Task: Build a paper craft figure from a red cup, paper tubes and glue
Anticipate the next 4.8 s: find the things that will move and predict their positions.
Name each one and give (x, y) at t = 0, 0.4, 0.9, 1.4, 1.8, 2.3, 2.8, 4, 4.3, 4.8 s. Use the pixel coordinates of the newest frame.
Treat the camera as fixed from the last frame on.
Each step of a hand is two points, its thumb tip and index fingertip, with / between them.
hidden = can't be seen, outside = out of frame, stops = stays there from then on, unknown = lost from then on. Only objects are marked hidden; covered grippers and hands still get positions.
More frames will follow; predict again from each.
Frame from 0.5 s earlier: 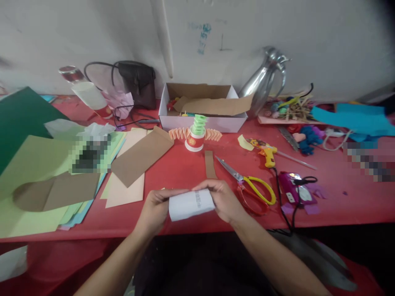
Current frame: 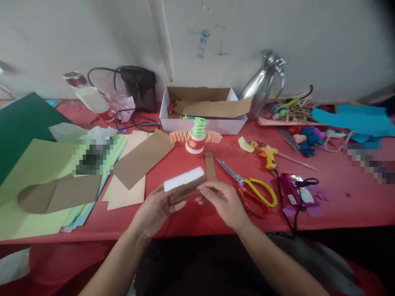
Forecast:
white folded cardboard tube: (185, 184) (186, 199) (193, 179) (194, 156) (191, 182) (196, 180) (190, 185) (184, 177) (185, 174) (180, 164)
left hand: (181, 189)/(183, 186) (184, 197)/(182, 195) (185, 193)/(185, 192) (189, 164)/(186, 162) (191, 183)/(188, 179) (178, 205)/(179, 191) (178, 198)/(178, 190) (180, 182)/(176, 174) (179, 180)/(178, 177) (175, 166)/(170, 165)
right hand: (200, 190)/(196, 191) (197, 196)/(199, 202) (201, 188)/(198, 188) (195, 159)/(195, 164) (193, 179)/(193, 182) (200, 186)/(200, 189) (196, 197)/(194, 194) (190, 174)/(191, 183) (196, 170)/(193, 175) (189, 167)/(195, 153)

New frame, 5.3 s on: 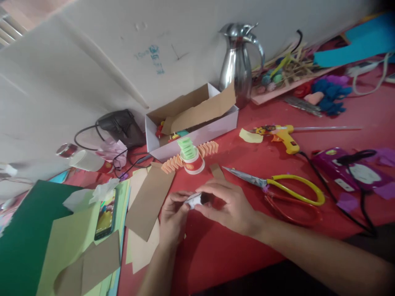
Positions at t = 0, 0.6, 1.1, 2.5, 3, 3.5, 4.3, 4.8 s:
white folded cardboard tube: (195, 200) (201, 208) (191, 200) (224, 247) (232, 253) (248, 274) (246, 235) (216, 219)
left hand: (190, 206)/(185, 201) (196, 213)/(196, 211) (191, 205)/(187, 195) unknown
right hand: (198, 207)/(196, 196) (194, 221)/(192, 205) (193, 216)/(194, 190) (200, 290)/(201, 261) (208, 275)/(222, 279) outside (217, 259)/(232, 270) (273, 214)/(269, 198)

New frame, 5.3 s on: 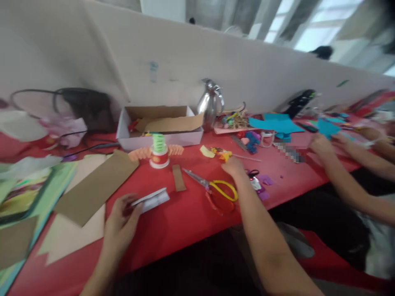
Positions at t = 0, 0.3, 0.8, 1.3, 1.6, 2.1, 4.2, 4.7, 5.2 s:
white folded cardboard tube: (151, 200) (149, 204) (150, 210) (147, 211) (146, 212) (145, 211) (149, 208) (148, 210) (152, 216)
yellow hot glue gun: (225, 155) (225, 152) (182, 198) (171, 209) (165, 213) (164, 214) (185, 184) (219, 164) (221, 166)
left hand: (141, 204)/(136, 198) (137, 208)/(137, 205) (137, 213)/(140, 211) (147, 219)/(142, 209) (149, 220)/(142, 209) (144, 226)/(140, 209) (144, 225)/(139, 208) (139, 228)/(137, 210) (141, 231)/(140, 214)

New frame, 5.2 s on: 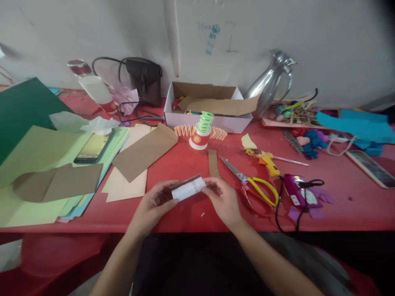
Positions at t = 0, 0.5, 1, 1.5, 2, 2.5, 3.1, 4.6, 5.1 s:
white folded cardboard tube: (188, 188) (188, 190) (189, 190) (192, 189) (192, 189) (195, 193) (201, 199) (215, 211) (210, 207)
left hand: (178, 199)/(178, 183) (178, 199)/(179, 193) (178, 197)/(181, 190) (189, 196)/(191, 182) (187, 196)/(191, 185) (189, 200)/(191, 191) (192, 199)/(198, 195) (221, 222)/(215, 202) (211, 206)/(207, 197)
right hand: (203, 188)/(202, 182) (201, 186)/(200, 181) (202, 185)/(199, 178) (200, 188)/(199, 181) (198, 190)/(197, 183) (197, 200)/(199, 189) (199, 206)/(200, 192) (220, 205)/(222, 198) (215, 207)/(216, 199)

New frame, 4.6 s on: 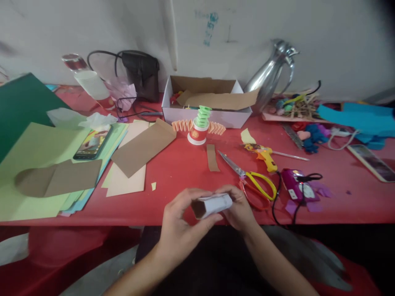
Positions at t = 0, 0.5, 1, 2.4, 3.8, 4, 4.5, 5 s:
white folded cardboard tube: (212, 205) (207, 201) (195, 196) (206, 188) (200, 184) (194, 188) (192, 190) (193, 192)
left hand: (216, 215)/(211, 196) (207, 200)/(203, 192) (187, 187)/(185, 186) (206, 207)/(208, 176) (194, 191)/(190, 177) (203, 192)/(198, 180) (206, 186)/(204, 187) (212, 191)/(206, 180)
right hand: (217, 199)/(218, 193) (212, 201)/(213, 193) (209, 198)/(203, 190) (195, 199)/(203, 184) (211, 185)/(210, 178) (209, 187)/(205, 181) (205, 192)/(201, 184) (207, 196)/(201, 185)

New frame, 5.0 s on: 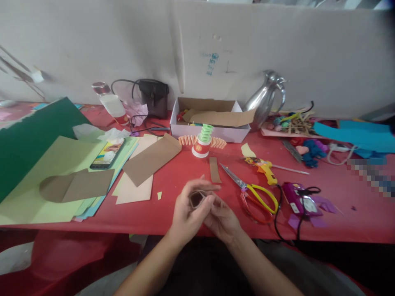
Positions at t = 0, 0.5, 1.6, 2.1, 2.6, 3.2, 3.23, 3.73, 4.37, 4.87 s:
white folded cardboard tube: (197, 200) (198, 206) (204, 190) (207, 190) (205, 192) (191, 184) (193, 184) (210, 130) (205, 123) (206, 120)
left hand: (214, 198)/(210, 189) (218, 195)/(215, 203) (206, 191)/(200, 172) (193, 188)/(194, 186) (200, 201)/(202, 181) (194, 189)/(193, 178) (194, 190)/(193, 178) (198, 133)/(200, 123) (201, 124)/(199, 119) (165, 128)/(157, 122)
right hand: (210, 204)/(205, 194) (210, 205)/(205, 200) (215, 195)/(217, 188) (209, 193)/(214, 179) (202, 196)/(204, 182) (216, 188)/(212, 188) (216, 188)/(212, 186) (224, 136)/(225, 126) (217, 124)/(216, 119) (217, 123)/(216, 118)

